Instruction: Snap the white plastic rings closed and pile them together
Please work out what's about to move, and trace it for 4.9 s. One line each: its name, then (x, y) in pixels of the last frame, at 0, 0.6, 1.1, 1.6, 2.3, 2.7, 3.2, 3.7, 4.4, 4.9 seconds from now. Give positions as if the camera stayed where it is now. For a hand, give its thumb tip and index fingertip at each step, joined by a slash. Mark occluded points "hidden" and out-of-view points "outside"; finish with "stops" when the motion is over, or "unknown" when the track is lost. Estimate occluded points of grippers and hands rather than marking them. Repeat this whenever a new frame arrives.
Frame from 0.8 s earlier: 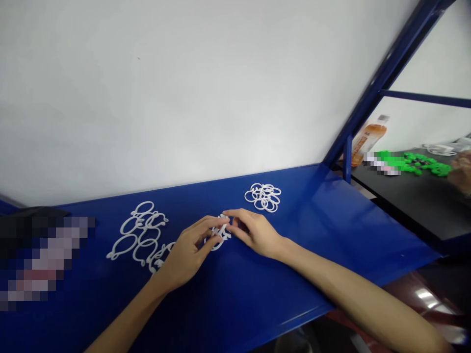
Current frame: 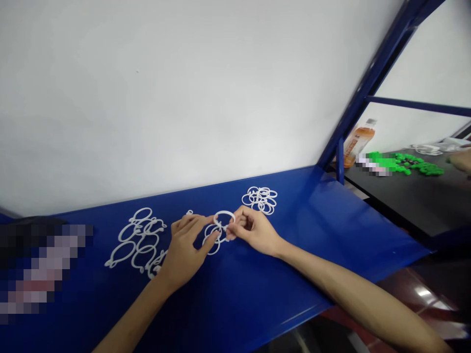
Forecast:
white plastic snap ring: (224, 219) (222, 224) (231, 236) (229, 249) (229, 247) (281, 196) (277, 201) (278, 201) stops
white plastic snap ring: hidden hidden hidden hidden hidden (217, 231) (217, 231) (214, 231) (218, 233) (230, 248)
left hand: (214, 229)/(215, 222) (206, 233)/(215, 233) (216, 240)/(223, 230) (212, 236)/(219, 238) (212, 234)/(220, 234) (217, 240)/(219, 228) (209, 232)/(216, 225) (207, 227)/(208, 220) (219, 232)/(217, 230) (215, 237)/(224, 242)
right hand: (227, 225)/(232, 222) (227, 240)/(215, 228) (226, 229)/(222, 226) (226, 243)/(221, 243) (225, 242)/(222, 245) (277, 189)/(272, 186) (278, 196)/(278, 196) (272, 189)/(273, 190) (226, 239)/(216, 234) (232, 240)/(230, 244)

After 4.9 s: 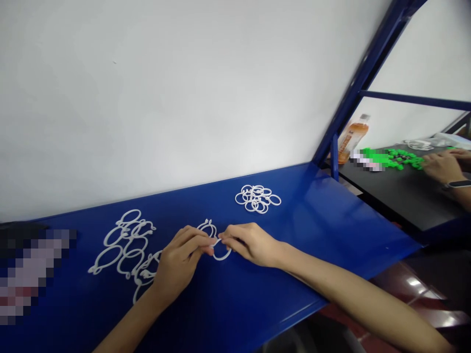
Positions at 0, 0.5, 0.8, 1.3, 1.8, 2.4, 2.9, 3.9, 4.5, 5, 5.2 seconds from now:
white plastic snap ring: (222, 251) (262, 206) (271, 205) (272, 209) stops
white plastic snap ring: hidden hidden hidden hidden (218, 235) (235, 242) (237, 242) (229, 249) (227, 262) (260, 207) (262, 208)
white plastic snap ring: hidden (209, 232) (206, 229) (200, 226) (210, 231) (227, 240) (227, 243) hidden (210, 242) stops
left hand: (206, 240)/(215, 244) (213, 241)/(213, 228) (208, 238)/(210, 236) (205, 235)/(205, 230) (216, 248)/(220, 243) (208, 241)/(216, 233) (218, 249)/(220, 242) (215, 243)/(220, 240) (208, 246)/(217, 252) (216, 246)/(221, 239) (216, 246)/(221, 241)
right hand: (224, 242)/(222, 247) (259, 201)/(254, 200) (272, 198)/(270, 199) (269, 196)/(267, 196) (224, 242)/(215, 237) (231, 231)/(230, 236) (231, 232)/(232, 237) (226, 241)/(224, 240) (224, 255)/(223, 257) (258, 202)/(256, 203) (262, 203)/(259, 204)

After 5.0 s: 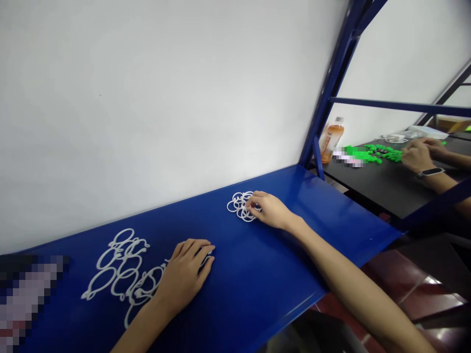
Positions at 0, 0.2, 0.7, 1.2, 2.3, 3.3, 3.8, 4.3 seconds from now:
white plastic snap ring: (250, 213) (252, 213) (255, 221) stops
white plastic snap ring: (206, 255) (204, 253) (199, 249) (216, 251) (217, 248) (240, 217) stops
white plastic snap ring: hidden hidden hidden hidden hidden (174, 267) (186, 260) (205, 263)
left hand: (210, 256)/(215, 248) (210, 256)/(215, 251) (206, 251)/(209, 246) (205, 250)/(208, 247) (206, 251)/(206, 253) (173, 256)/(176, 247) (184, 250)/(185, 252) (206, 251)/(206, 253)
right hand: (248, 208)/(247, 209) (252, 209)/(250, 210) (250, 207)/(248, 208) (214, 274)/(206, 237) (219, 260)/(215, 250) (248, 213)/(250, 213) (246, 214)/(249, 217) (211, 266)/(219, 256)

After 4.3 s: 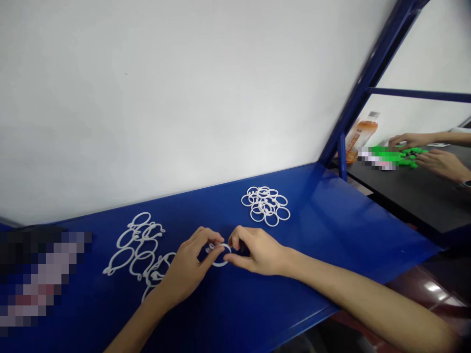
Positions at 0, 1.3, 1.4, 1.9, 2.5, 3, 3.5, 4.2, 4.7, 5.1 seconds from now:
white plastic snap ring: (220, 255) (229, 251) (226, 254) (257, 199) (259, 200) hidden hidden hidden hidden hidden
white plastic snap ring: (152, 230) (152, 230) (152, 230) (157, 230) (162, 229) (216, 251) (223, 264) (227, 247) (216, 256) (237, 206)
left hand: (221, 243)/(221, 245) (225, 246)/(224, 246) (222, 244)/(224, 247) (173, 234)/(177, 219) (166, 228)/(170, 225) (215, 248)/(217, 244) (213, 246)/(214, 253) (221, 248)/(222, 247) (216, 244)/(221, 247) (177, 223)/(174, 215)
right hand: (226, 259)/(235, 250) (232, 245)/(238, 245) (231, 246)/(231, 238) (251, 197)/(252, 198) (253, 195)/(253, 197) (221, 254)/(217, 242) (225, 257)/(225, 261) (229, 242)/(233, 241) (229, 253)/(224, 253) (247, 208)/(243, 209)

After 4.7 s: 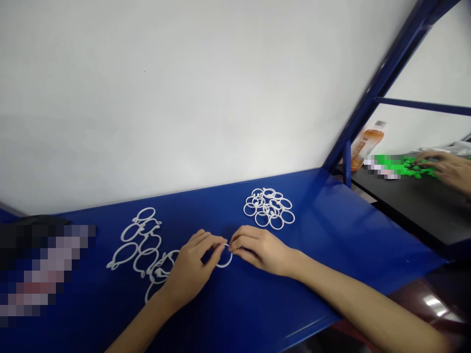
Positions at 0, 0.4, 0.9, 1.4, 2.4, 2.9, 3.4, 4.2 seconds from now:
white plastic snap ring: (224, 256) (246, 207) hidden hidden hidden hidden hidden hidden
white plastic snap ring: (130, 231) (130, 231) (136, 232) (142, 232) (226, 257) (250, 218) hidden hidden
white plastic snap ring: (146, 214) (146, 214) (146, 214) (146, 214) (146, 214) (149, 216) (151, 218) (232, 240)
left hand: (222, 245)/(226, 247) (184, 221)/(179, 213) (156, 225)/(161, 222) (161, 226)/(161, 225) (213, 244)/(219, 246) (174, 215)/(171, 207) (159, 218)/(155, 216) (222, 250)/(232, 250)
right hand: (235, 254)/(230, 254) (253, 210)/(249, 211) (261, 194)/(259, 195) (255, 204)/(252, 204) (232, 251)/(228, 255) (251, 214)/(246, 214) (270, 193)/(269, 194) (233, 237)/(230, 228)

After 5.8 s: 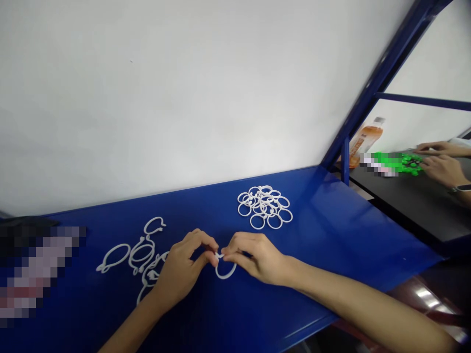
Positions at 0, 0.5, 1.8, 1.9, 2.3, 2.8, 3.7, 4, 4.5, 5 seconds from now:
white plastic snap ring: (225, 266) (249, 224) hidden hidden hidden hidden hidden hidden hidden hidden
white plastic snap ring: (153, 226) (153, 226) (206, 240) (213, 249) (221, 269) (222, 272) (264, 214) (264, 214) hidden hidden
white plastic snap ring: (165, 263) (165, 263) (165, 263) (165, 263) (165, 263) (165, 263) (165, 263) (170, 257) (175, 238) (214, 256)
left hand: (214, 246)/(214, 256) (197, 231)/(196, 228) (197, 231)/(199, 229) (203, 236)/(206, 235) (215, 244)/(218, 255) (213, 248)/(218, 262) (165, 250)/(170, 242) (177, 245)/(173, 247) (180, 231)/(181, 228) (220, 254)/(216, 251)
right hand: (227, 259)/(225, 262) (249, 217)/(248, 220) (238, 231)/(235, 223) (229, 247)/(226, 229) (225, 260)/(226, 265) (228, 263)/(229, 266) (264, 207)/(262, 210) (265, 209)/(263, 213) (256, 208)/(256, 209) (225, 265)/(226, 256)

